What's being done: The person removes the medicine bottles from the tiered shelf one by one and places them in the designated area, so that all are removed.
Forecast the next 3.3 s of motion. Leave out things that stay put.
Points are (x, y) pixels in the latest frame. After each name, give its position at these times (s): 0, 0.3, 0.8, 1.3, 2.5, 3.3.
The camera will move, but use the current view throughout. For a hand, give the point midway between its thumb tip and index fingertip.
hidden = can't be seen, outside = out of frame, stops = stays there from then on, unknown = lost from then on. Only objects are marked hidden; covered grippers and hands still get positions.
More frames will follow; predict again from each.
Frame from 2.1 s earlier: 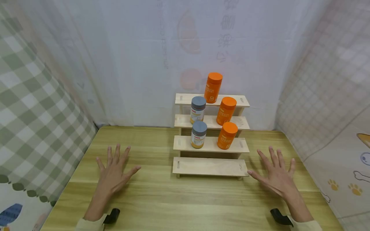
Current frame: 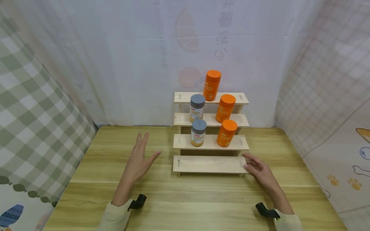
left hand: (156, 142) (161, 138) (167, 133) (177, 123) (190, 93) (202, 80)

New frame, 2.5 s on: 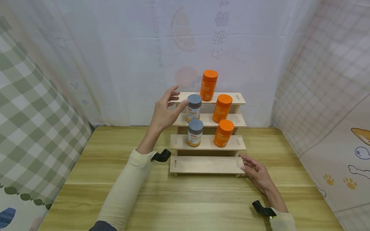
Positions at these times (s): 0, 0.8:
left hand: (186, 93) (198, 80)

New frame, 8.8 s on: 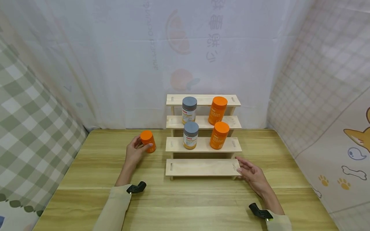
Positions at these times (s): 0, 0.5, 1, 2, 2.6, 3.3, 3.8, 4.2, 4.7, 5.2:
left hand: (151, 140) (151, 140) (149, 139) (145, 126) (157, 119) (171, 113) (180, 110) (189, 107) (195, 107) (193, 106)

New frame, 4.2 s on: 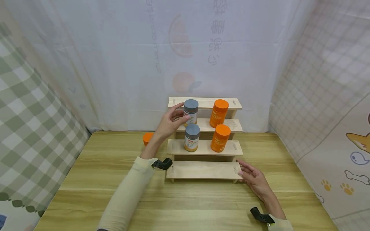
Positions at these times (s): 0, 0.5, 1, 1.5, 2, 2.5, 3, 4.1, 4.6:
white medicine bottle with gray cap: (191, 113) (191, 113) (189, 112) (182, 113) (173, 114) (161, 117) (151, 119) (134, 127) (132, 132)
left hand: (190, 110) (196, 110) (194, 108) (187, 108) (177, 109) (164, 112) (154, 116) (136, 124) (133, 128)

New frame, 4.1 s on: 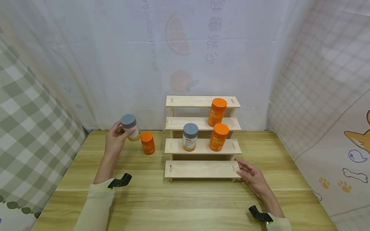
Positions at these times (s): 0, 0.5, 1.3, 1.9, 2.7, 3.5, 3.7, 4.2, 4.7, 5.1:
white medicine bottle with gray cap: (131, 127) (129, 132) (133, 142) (133, 144) stops
left hand: (133, 124) (131, 128) (134, 138) (135, 142) (129, 136) (137, 124) (142, 122) (157, 117) (174, 114) (187, 112)

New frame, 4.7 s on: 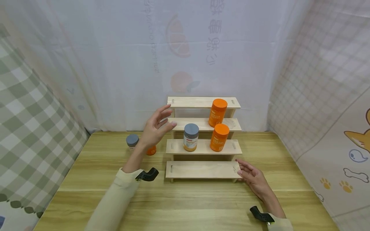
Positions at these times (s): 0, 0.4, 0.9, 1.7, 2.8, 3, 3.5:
left hand: (175, 115) (187, 112) (199, 109) (213, 105) (224, 107) (223, 106) (221, 102)

